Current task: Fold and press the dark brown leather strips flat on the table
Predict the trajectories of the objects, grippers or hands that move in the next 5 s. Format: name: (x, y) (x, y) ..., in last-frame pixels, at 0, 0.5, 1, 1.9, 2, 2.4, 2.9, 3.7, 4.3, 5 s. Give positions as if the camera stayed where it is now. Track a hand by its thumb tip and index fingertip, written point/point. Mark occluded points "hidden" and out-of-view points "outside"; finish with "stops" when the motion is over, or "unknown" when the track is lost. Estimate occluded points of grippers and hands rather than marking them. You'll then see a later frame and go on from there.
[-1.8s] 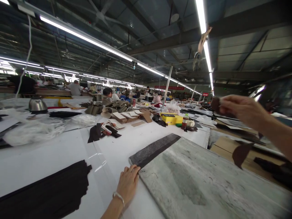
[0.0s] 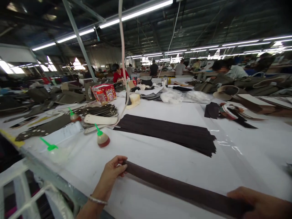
dark brown leather strip: (187, 191) (156, 182) (163, 176) (163, 175) (163, 175) (162, 175) (161, 174) (161, 174) (159, 173) (168, 175)
left hand: (129, 164)/(128, 159) (122, 166)/(123, 158) (118, 173)/(125, 165) (118, 176)/(123, 167) (118, 175)/(123, 167) (118, 175)/(122, 166) (117, 175)/(122, 166) (116, 176)/(121, 166) (115, 175)/(121, 165) (116, 172)/(122, 169)

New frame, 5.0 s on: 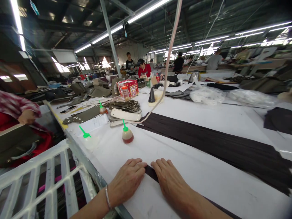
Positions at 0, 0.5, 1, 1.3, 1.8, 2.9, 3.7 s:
dark brown leather strip: (212, 203) (227, 211) outside outside outside outside outside
left hand: (141, 175)/(147, 174) (144, 174)/(154, 169) (144, 175)/(158, 171) (149, 176)/(164, 172) (164, 194)/(180, 186) (189, 209)/(202, 199) (187, 212)/(212, 208)
right hand: (160, 174)/(152, 169) (164, 179)/(158, 177) (176, 187)/(168, 184) (185, 192)/(178, 193) (202, 206)/(194, 205) (214, 218)/(207, 214) outside

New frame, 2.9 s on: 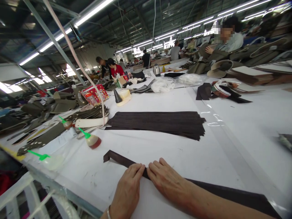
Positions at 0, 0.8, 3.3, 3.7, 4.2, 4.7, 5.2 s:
dark brown leather strip: (185, 182) (176, 187) hidden hidden (172, 183) stops
right hand: (154, 176)/(150, 176) (184, 189)/(175, 189) unknown

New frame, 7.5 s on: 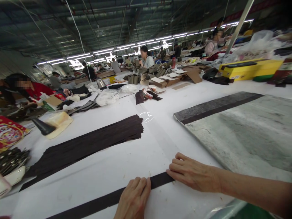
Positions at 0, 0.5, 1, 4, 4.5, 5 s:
dark brown leather strip: (119, 196) (126, 195) (121, 196) hidden hidden hidden
left hand: (138, 193)/(151, 180) (144, 187)/(162, 172) (145, 187)/(157, 174) (70, 154)/(70, 144) (72, 155)/(74, 147) unknown
right hand: (177, 174)/(173, 178) (189, 171)/(184, 174) (179, 181)/(164, 174) unknown

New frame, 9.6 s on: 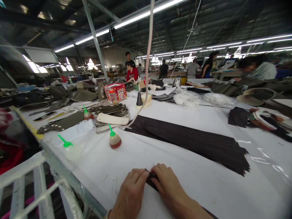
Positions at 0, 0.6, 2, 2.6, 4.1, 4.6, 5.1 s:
dark brown leather strip: (198, 206) (196, 205) (199, 207) (215, 218) outside outside outside
left hand: (143, 182)/(151, 173) (141, 186)/(148, 177) (137, 185)/(148, 179) (142, 181)/(156, 174) (161, 199)/(175, 192) (158, 200)/(178, 195) (165, 196)/(177, 189)
right hand: (156, 179)/(151, 176) (156, 177)/(148, 175) (158, 181)/(148, 171) (163, 186)/(154, 183) (188, 208)/(183, 206) outside (178, 200)/(174, 198)

